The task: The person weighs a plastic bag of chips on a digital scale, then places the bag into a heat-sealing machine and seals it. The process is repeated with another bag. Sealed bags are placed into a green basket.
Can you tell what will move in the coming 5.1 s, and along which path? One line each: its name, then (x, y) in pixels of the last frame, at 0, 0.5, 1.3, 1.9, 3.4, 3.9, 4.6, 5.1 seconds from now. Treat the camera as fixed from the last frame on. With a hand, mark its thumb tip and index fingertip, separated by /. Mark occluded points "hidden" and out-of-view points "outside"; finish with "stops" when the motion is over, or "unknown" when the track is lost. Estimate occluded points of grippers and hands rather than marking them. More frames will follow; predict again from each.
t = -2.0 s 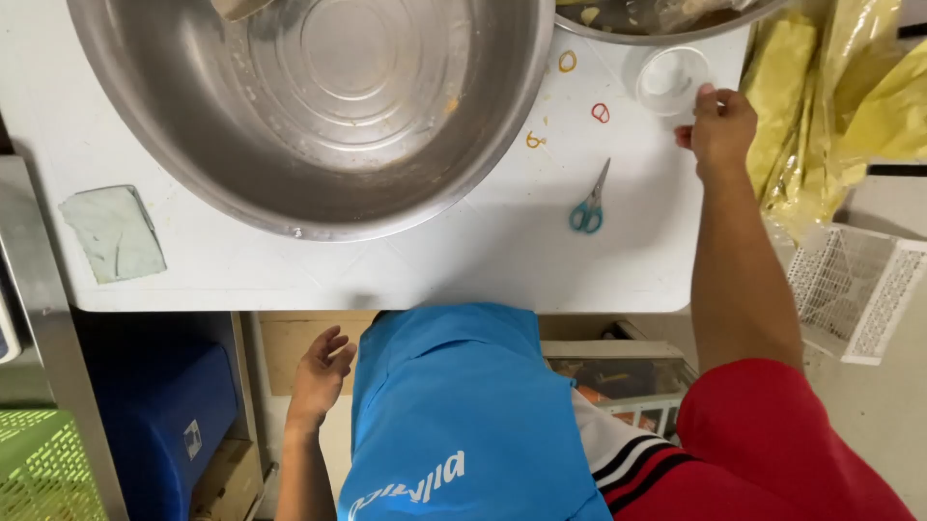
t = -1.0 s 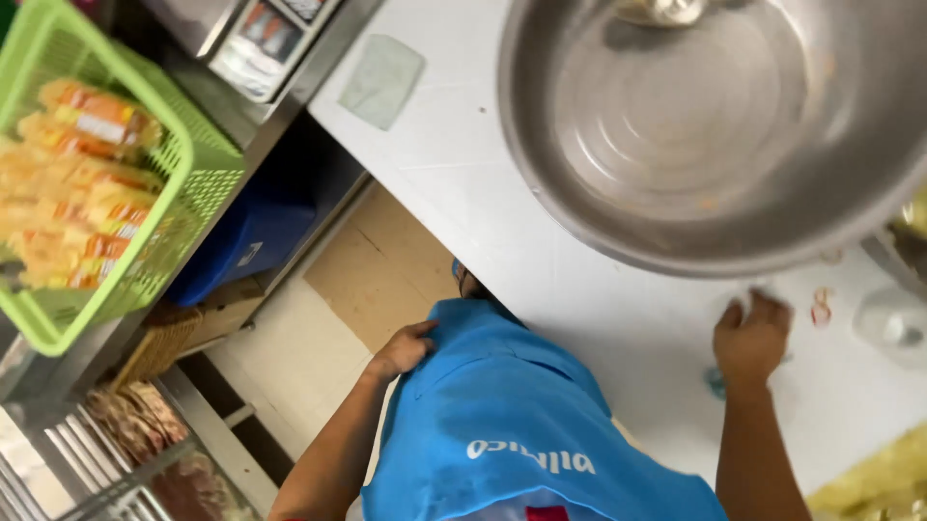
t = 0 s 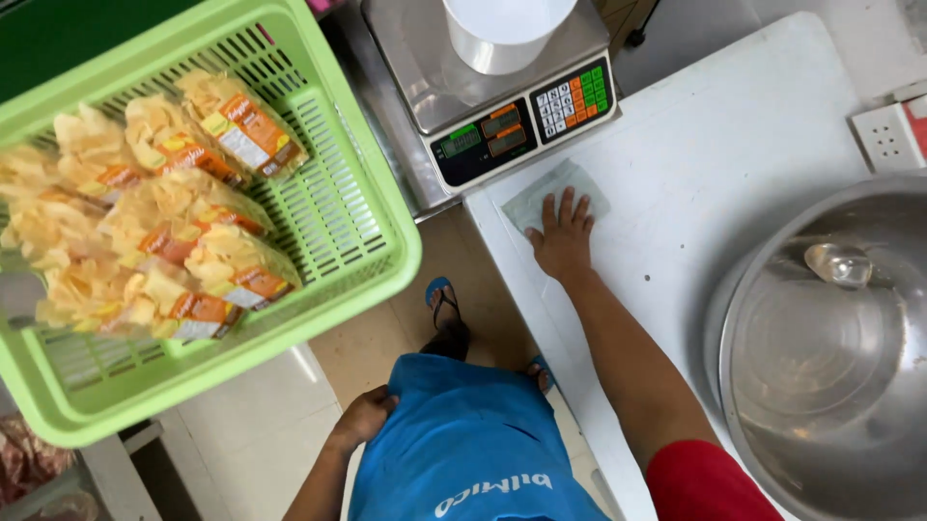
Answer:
pale green cloth: (553, 200) (569, 240) (569, 240) (569, 240) (464, 189) (521, 253) (595, 186) (530, 216)
white plastic container: (504, 26) (504, 26) outside hidden hidden hidden hidden hidden
left hand: (399, 391)/(399, 388) (408, 343)/(409, 325) (415, 341)/(396, 326) (421, 314)/(407, 308) (397, 207)/(428, 199) (481, 319)/(497, 340) (410, 181)/(440, 171) (521, 238)/(528, 235)
right hand: (528, 225)/(552, 194) (574, 151)/(594, 113) outside (634, 121)/(639, 129) (443, 353)/(452, 330) (574, 204)/(617, 159) (627, 214)/(647, 222) (529, 250)/(490, 277)

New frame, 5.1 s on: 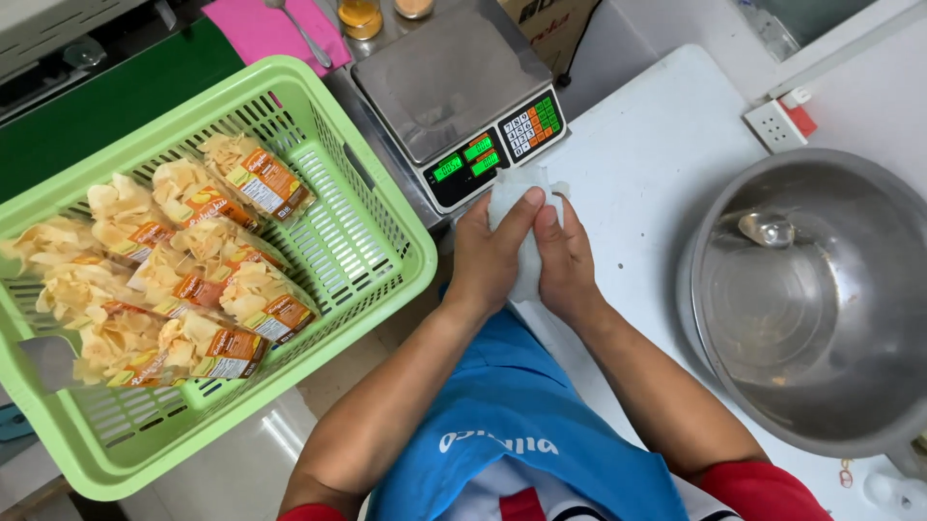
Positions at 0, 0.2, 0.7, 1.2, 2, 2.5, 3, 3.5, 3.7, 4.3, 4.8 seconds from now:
pale green cloth: (521, 210) (506, 216) (485, 215) (510, 183) (521, 150) (541, 151) (538, 195) (502, 213) (498, 231) (414, 350) hidden
left hand: (532, 202)/(534, 204) (504, 194)/(489, 184) (458, 184)/(460, 184) (494, 183)/(504, 185) (593, 213)/(571, 131) (574, 164)/(548, 131) (493, 316)/(483, 273) (375, 425)/(395, 424) (371, 454)/(374, 457) outside outside
right hand: (549, 190)/(520, 225) (544, 201)/(550, 170) (546, 231)/(554, 187) (547, 205)/(513, 207) (592, 169)/(540, 145) (548, 156)/(521, 137) (523, 203)/(542, 187) (503, 242)/(499, 221) (509, 251)/(507, 246) (321, 476)/(319, 449) outside

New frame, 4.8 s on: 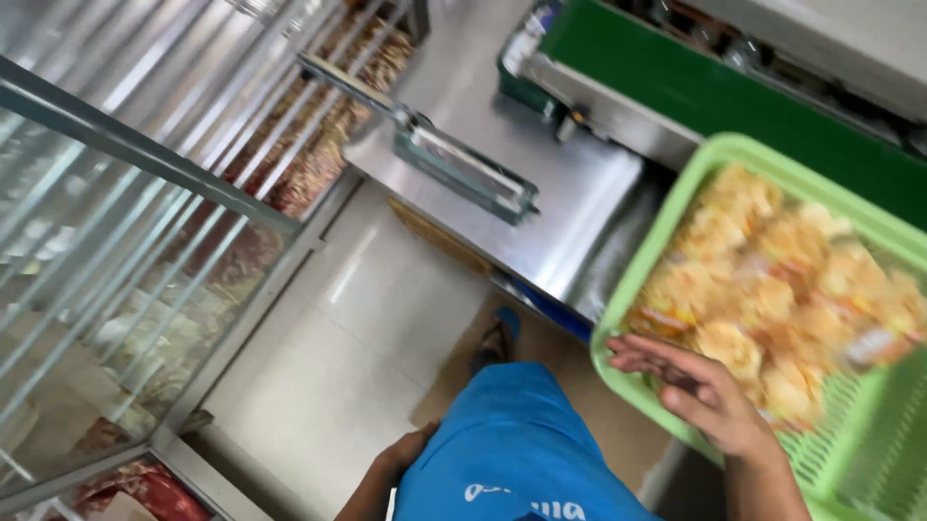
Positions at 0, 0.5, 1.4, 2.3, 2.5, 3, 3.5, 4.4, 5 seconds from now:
left hand: (437, 415)/(443, 436) (411, 294)/(406, 282) outside outside outside outside outside outside outside
right hand: (662, 394)/(627, 338) (577, 291)/(577, 253) (267, 27)/outside outside outside outside outside outside outside

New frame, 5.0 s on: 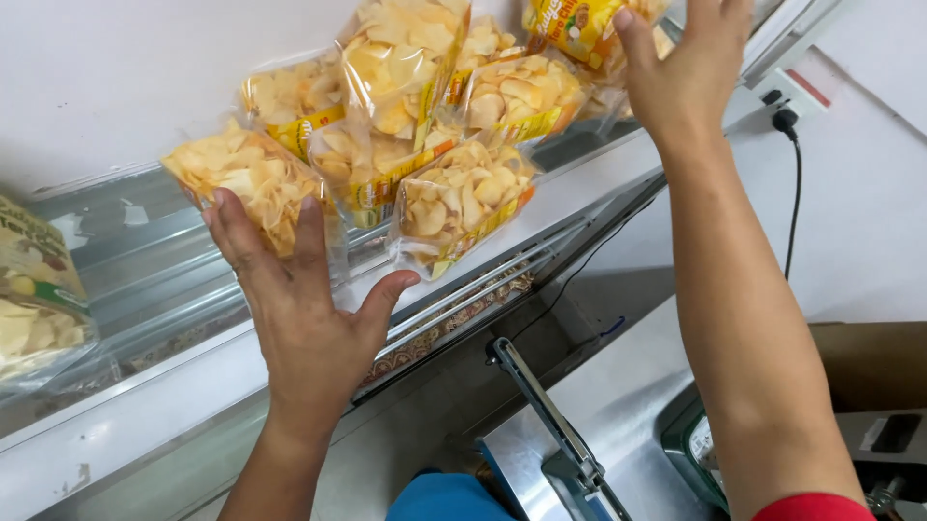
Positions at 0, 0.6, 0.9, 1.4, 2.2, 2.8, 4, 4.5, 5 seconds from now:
yellow-label bag of chips: (587, 26) (589, 47) hidden hidden hidden hidden hidden hidden hidden
yellow-label bag of chips: (463, 203) (535, 183) (558, 48) (496, 50) hidden hidden hidden hidden hidden
yellow-label bag of chips: (406, 61) (406, 61) (406, 61) (406, 61) (340, 73) (340, 92) (340, 92) hidden hidden
yellow-label bag of chips: (253, 188) (256, 192) (252, 193) (234, 189) (246, 204) (236, 242) (594, 156) hidden hidden
left hand: (414, 270)/(310, 202) (375, 254)/(289, 204) (372, 252)/(285, 205) (349, 246)/(251, 203) (317, 256)/(230, 202) (271, 288)/(167, 254) (553, 181)/(575, 132) unknown
right hand: (629, 11)/outside (558, 228)/(581, 151) (568, 42)/(605, 22) (547, 54)/(565, 2) (314, 97)/(349, 47) (517, 250)/(532, 190) (645, 515)/(648, 466) outside outside

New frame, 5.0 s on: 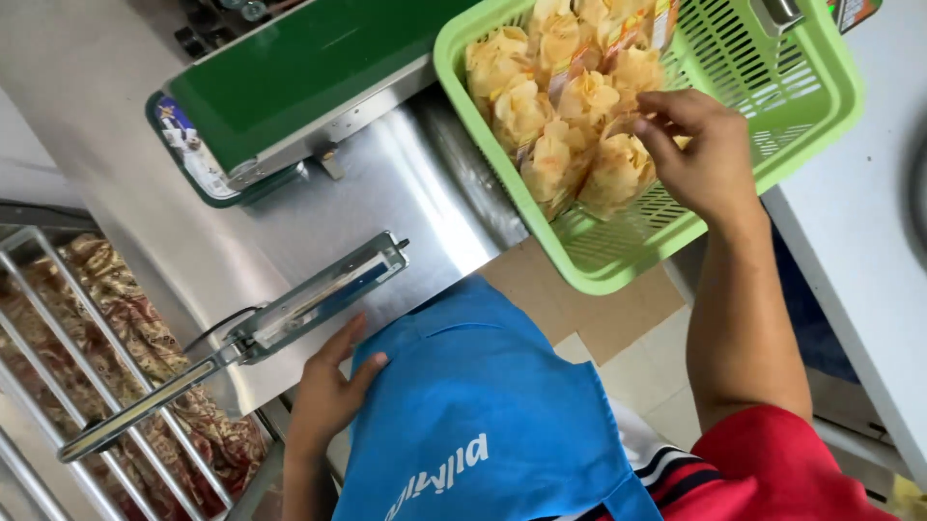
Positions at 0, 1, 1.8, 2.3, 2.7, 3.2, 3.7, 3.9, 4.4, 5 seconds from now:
orange-label bag of chips: (556, 165) (565, 86) (264, 57) (262, 44) (249, 41) (242, 43) (236, 28) (238, 35) (234, 43) (222, 30)
left hand: (382, 356)/(363, 314) (494, 206)/(443, 111) (309, 110)/(170, 22) (320, 93)/outside (288, 86)/(132, 7) (267, 74)/(153, 22) (254, 78)/(134, 19) (253, 80)/(153, 25) (240, 65)/(184, 33) (255, 89)/(168, 46)
right hand: (627, 126)/(629, 103) (570, 95)/(563, 92) (293, 105)/(264, 2) (273, 121)/outside (264, 95)/outside (274, 95)/outside (270, 61)/outside (269, 62)/outside (253, 55)/outside (256, 58)/(254, 26)

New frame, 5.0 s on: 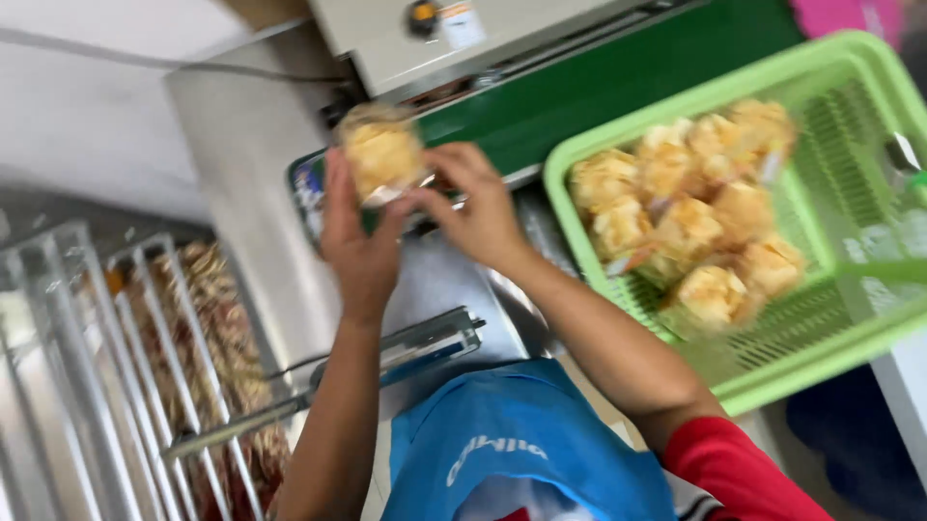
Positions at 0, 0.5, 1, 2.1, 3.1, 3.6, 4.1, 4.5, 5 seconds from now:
orange-label bag of chips: (382, 153) (370, 171) (380, 174) (384, 158) (363, 176) (375, 199) (383, 194) (380, 200) (380, 192)
left hand: (399, 206)/(342, 169) (402, 204)/(313, 145) (416, 225)/(319, 152) (394, 200)/(331, 154) (364, 192)/(352, 179) (376, 210)/(373, 209) (397, 212)/(381, 194) (393, 206)/(386, 197) (405, 221)/(382, 202)
right hand: (412, 192)/(416, 168) (433, 209)/(434, 131) (415, 213)/(423, 132) (414, 192)/(422, 130) (394, 177)/(389, 164) (392, 205)/(387, 195) (401, 204)/(395, 185) (396, 210)/(389, 192) (398, 197)/(394, 183)

